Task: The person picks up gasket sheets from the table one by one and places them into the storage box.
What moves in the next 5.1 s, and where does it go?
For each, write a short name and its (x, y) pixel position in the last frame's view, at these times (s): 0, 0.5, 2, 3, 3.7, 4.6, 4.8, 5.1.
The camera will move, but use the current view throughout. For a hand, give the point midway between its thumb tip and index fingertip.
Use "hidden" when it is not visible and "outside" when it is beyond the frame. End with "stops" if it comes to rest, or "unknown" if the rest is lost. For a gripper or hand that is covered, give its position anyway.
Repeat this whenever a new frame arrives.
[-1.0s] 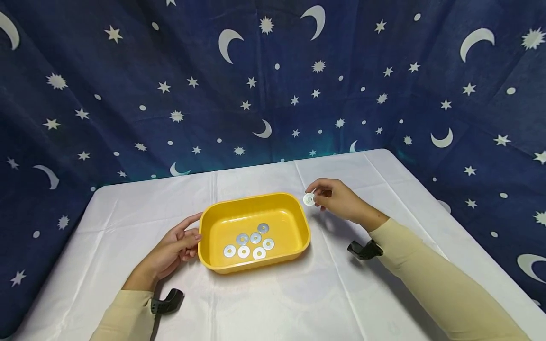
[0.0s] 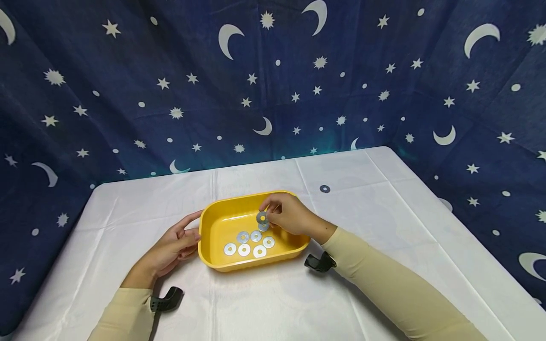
silver metal washer: (262, 218) (255, 222) stops
right hand: (265, 215) (258, 219) (256, 217) (303, 179) (325, 178) (329, 189) stops

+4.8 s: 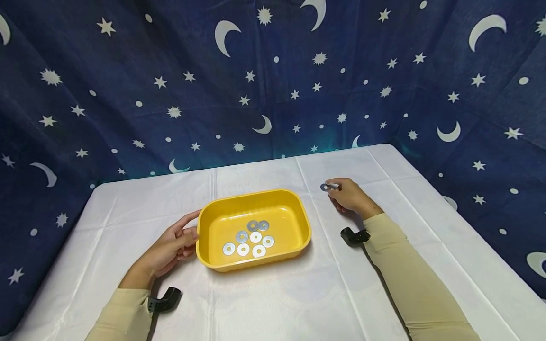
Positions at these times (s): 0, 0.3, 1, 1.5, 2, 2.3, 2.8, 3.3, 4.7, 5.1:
silver metal washer: (325, 188) (325, 190) (325, 196) (328, 198) (326, 198) (323, 199) (317, 201) (311, 197) (284, 212) (279, 215)
right hand: (330, 188) (328, 191) (328, 198) (330, 199) (330, 197) (327, 197) (321, 196) (313, 194) (286, 208) (281, 212)

